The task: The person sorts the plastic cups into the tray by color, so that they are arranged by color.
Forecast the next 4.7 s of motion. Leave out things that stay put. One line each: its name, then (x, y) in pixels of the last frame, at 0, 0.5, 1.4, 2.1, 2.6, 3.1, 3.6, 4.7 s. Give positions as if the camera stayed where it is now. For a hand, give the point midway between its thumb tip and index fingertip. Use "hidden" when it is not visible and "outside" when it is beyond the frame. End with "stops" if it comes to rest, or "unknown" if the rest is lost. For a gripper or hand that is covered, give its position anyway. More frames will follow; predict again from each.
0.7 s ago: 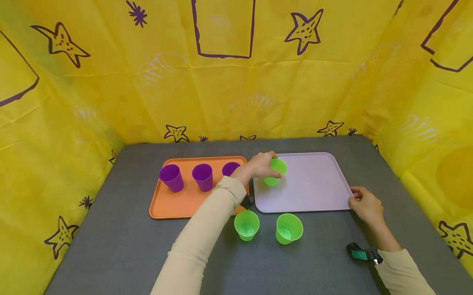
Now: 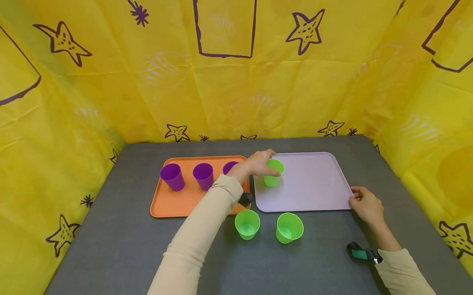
green plastic cup: (248, 225) (248, 225) (248, 225) (248, 225) (248, 225) (248, 224) (251, 216) (290, 183)
left hand: (276, 164) (276, 158) (265, 194) (249, 220) (247, 225) (249, 226) (253, 218) (292, 185)

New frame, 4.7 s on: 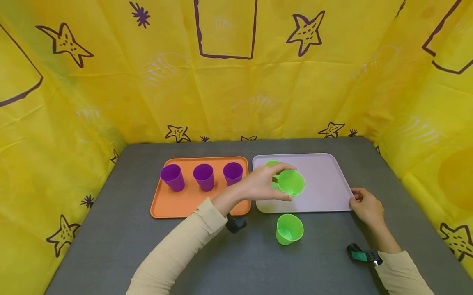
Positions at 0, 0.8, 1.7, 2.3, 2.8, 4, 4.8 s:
green plastic cup: (290, 184) (304, 168) (305, 169) (305, 173) stops
left hand: (292, 185) (308, 166) (307, 167) (307, 170) (306, 169) (306, 186) (294, 224)

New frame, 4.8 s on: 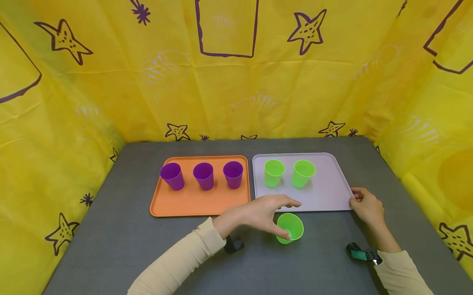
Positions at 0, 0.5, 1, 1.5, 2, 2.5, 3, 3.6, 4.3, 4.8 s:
green plastic cup: (290, 228) (290, 228) (291, 229) (306, 219) (328, 201) (336, 187) (340, 181) (336, 178) stops
left hand: (294, 223) (291, 229) (293, 232) (310, 221) (333, 201) (340, 186) (343, 179) (338, 174) (336, 172) (337, 167)

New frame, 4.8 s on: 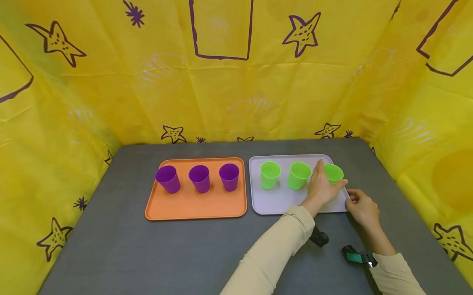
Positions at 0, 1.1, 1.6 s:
left hand: (333, 169) (350, 196) (307, 206)

